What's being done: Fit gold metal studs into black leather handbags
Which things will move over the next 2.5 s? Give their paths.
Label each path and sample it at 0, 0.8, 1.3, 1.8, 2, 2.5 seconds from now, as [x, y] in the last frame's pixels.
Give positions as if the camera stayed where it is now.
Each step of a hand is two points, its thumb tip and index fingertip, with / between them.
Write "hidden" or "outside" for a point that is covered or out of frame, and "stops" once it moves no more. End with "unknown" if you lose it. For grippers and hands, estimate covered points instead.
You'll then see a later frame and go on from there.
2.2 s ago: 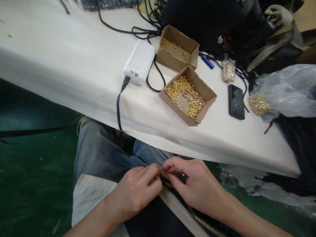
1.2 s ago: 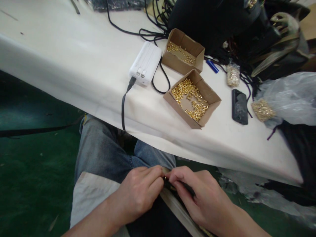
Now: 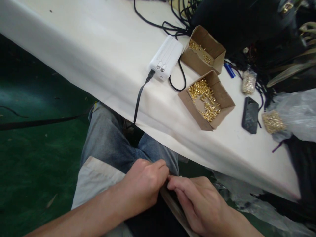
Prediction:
black leather handbag: [163, 216] [165, 210] [169, 214] [172, 227] [176, 223] [185, 227]
left hand: [159, 176]/[163, 184] [151, 178]/[167, 168] [151, 193]/[163, 172] [154, 201]/[162, 181] [151, 200]/[161, 184] [150, 196]/[164, 195]
right hand: [182, 188]/[168, 188] [168, 190]/[165, 190] [170, 189]/[165, 196] [164, 191]/[159, 195] [176, 203]/[172, 204] [208, 208]/[202, 213]

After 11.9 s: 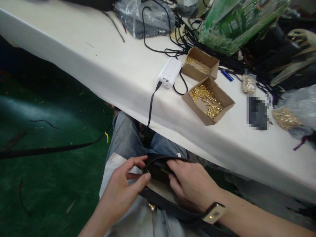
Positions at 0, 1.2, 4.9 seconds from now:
black leather handbag: [168, 191] [196, 212] hidden
left hand: [150, 173]/[144, 170] [152, 230]/outside unknown
right hand: [172, 176]/[167, 171] [180, 170]/[175, 165] unknown

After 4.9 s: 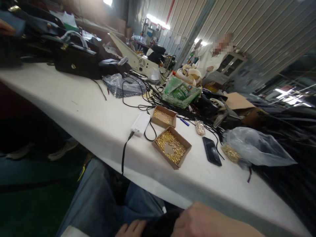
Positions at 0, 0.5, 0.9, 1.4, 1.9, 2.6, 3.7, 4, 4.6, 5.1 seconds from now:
small gold metal stud: hidden hidden [177, 144] hidden hidden hidden outside outside hidden hidden

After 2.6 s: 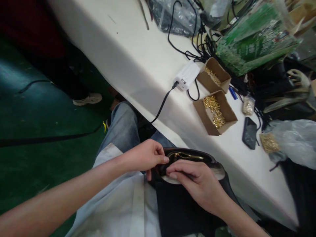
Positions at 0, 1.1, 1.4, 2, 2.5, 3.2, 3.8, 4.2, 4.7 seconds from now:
black leather handbag: [188, 196] [188, 190] [188, 190] [189, 190] [187, 199] [183, 199] [181, 195] [181, 197] [183, 194]
left hand: [169, 160]/[164, 163] [169, 156]/[163, 159] [169, 156]/[164, 160] [168, 159]/[165, 164] [159, 171]/[166, 173] [151, 174]/[159, 177] [148, 170]/[161, 171] [156, 169]/[156, 164] [150, 165]/[165, 155]
right hand: [170, 171]/[165, 176] [167, 166]/[165, 174] [169, 166]/[165, 172] [169, 168]/[168, 166] [169, 180]/[170, 179] [167, 184]/[157, 183] [170, 176]/[166, 179] [166, 173]/[161, 172] [166, 177]/[161, 181]

